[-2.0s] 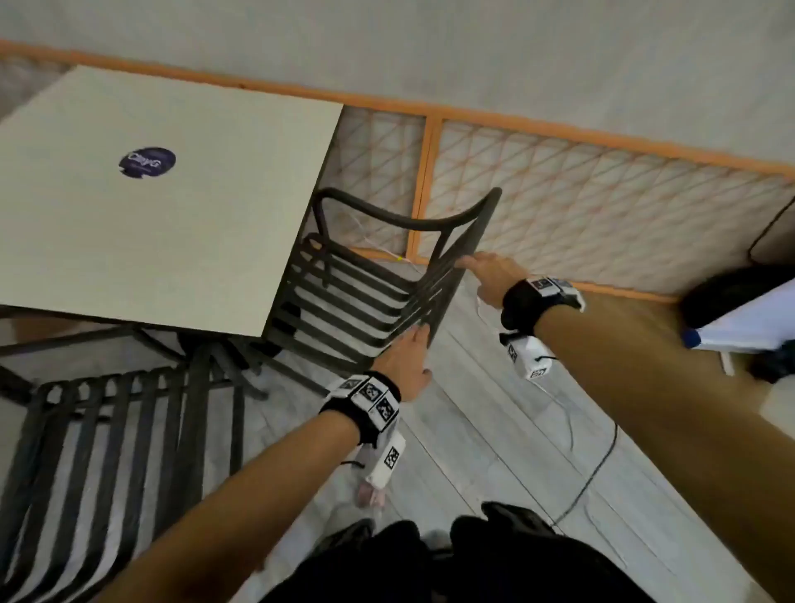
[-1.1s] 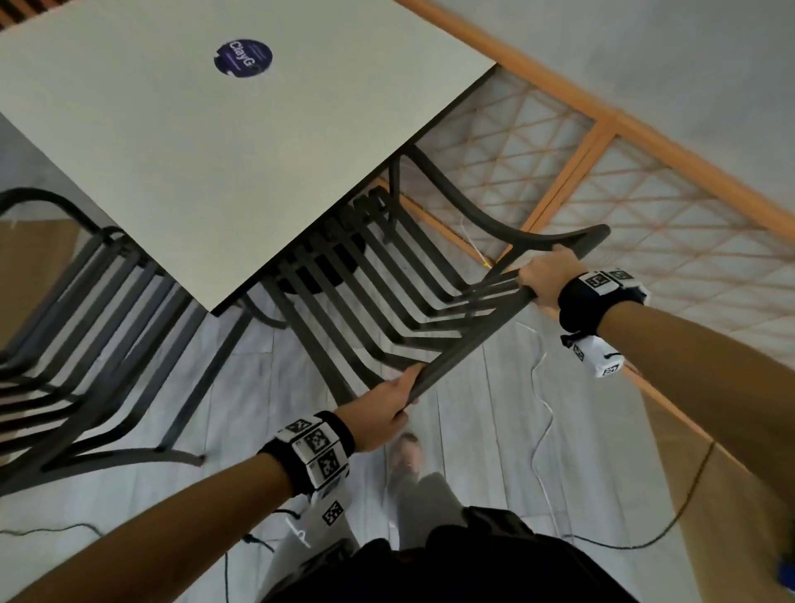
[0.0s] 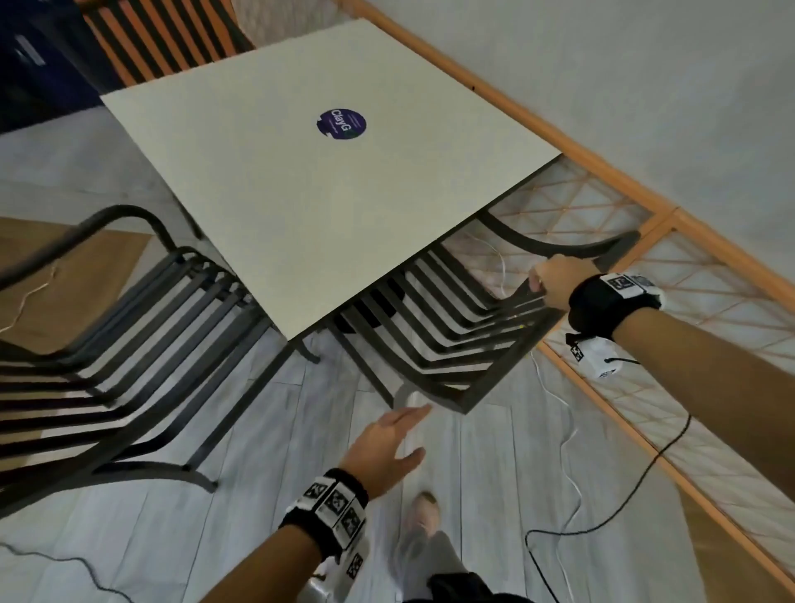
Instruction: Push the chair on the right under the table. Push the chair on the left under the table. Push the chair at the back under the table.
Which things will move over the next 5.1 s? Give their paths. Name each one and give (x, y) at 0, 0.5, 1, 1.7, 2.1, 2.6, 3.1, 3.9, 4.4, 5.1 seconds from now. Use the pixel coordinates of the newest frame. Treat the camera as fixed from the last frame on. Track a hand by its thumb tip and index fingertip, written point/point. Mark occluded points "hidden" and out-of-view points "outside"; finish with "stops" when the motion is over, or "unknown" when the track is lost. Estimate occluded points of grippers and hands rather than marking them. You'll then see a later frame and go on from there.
dark slatted armchair: (453, 321) outside stops
dark slatted armchair: (112, 379) (112, 379) (97, 366) (66, 366) (39, 349) (63, 313) (74, 297) (58, 75) stops
right hand: (550, 291)/(539, 290) (43, 456)/(32, 456) outside outside outside outside outside outside outside (77, 12)/(117, 12)

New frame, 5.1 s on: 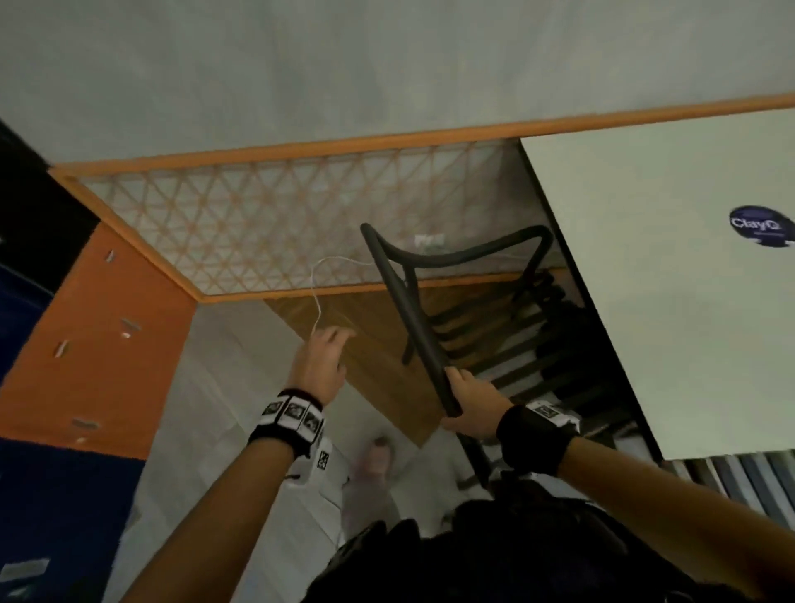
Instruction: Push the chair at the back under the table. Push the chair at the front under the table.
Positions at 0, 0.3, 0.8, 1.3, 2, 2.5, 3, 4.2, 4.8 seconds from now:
dark slatted armchair: (739, 485) (739, 485) (739, 485) (739, 485) (739, 485) (739, 485) (739, 485) (739, 485) outside
dark slatted armchair: (478, 342) (477, 345) (467, 322) (489, 294) (498, 292) (489, 304) (490, 289) (517, 319) (517, 319)
left hand: (336, 366)/(350, 337) (393, 309)/(416, 295) (384, 257)/(402, 268) (424, 232)/(433, 247) (453, 292)/(477, 289) (474, 360)/(479, 364) (457, 326)/(468, 330) (632, 528)/(657, 484) outside
right hand: (437, 420)/(444, 365) (445, 425)/(449, 378) (417, 373)/(423, 341) (451, 342)/(457, 309) (483, 322)/(485, 335) (516, 402)/(521, 402) (507, 375)/(510, 378) outside outside

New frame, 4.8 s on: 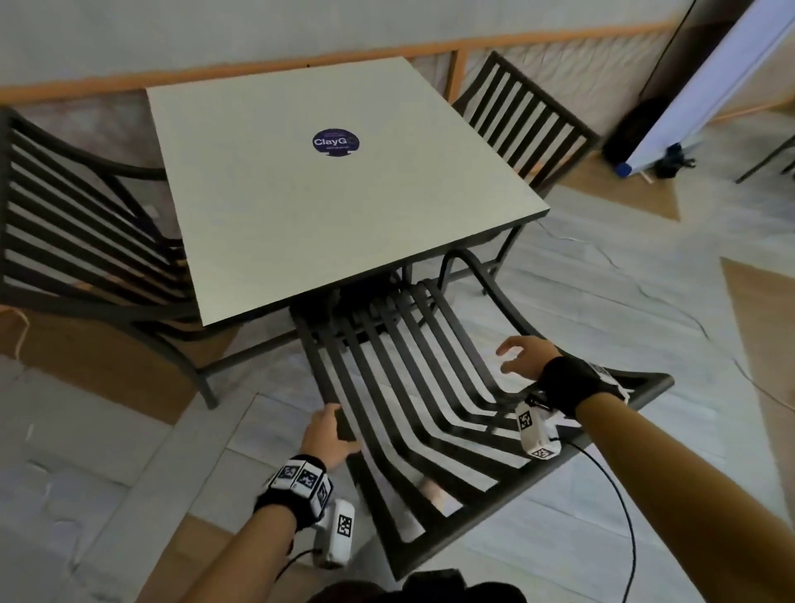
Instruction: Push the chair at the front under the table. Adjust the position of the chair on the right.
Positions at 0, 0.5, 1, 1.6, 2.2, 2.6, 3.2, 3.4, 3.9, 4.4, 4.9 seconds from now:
dark slatted armchair: (515, 143) (515, 143) (515, 143) (515, 143) (515, 143) (515, 143) (517, 156) (502, 156) (482, 175) (490, 172) (492, 169)
dark slatted armchair: (441, 423) (455, 403) (442, 404) (443, 418) (458, 307) stops
left hand: (359, 445)/(339, 408) (357, 418)/(313, 412) (349, 428)/(314, 414) (353, 444)/(322, 430) (476, 347)/(456, 344) (621, 273)/(609, 279) (592, 190)/(580, 187) (565, 182)/(551, 174) (531, 200)/(523, 196) (531, 198)/(530, 194) (539, 198)/(532, 192)
right hand: (501, 367)/(498, 357) (534, 329)/(536, 320) (514, 327)/(516, 319) (523, 339)/(522, 329) (581, 288)/(579, 265) (671, 224)/(660, 200) (618, 136)/(608, 122) (598, 122)/(590, 106) (567, 132)/(565, 126) (576, 130)/(577, 120) (580, 126)/(579, 120)

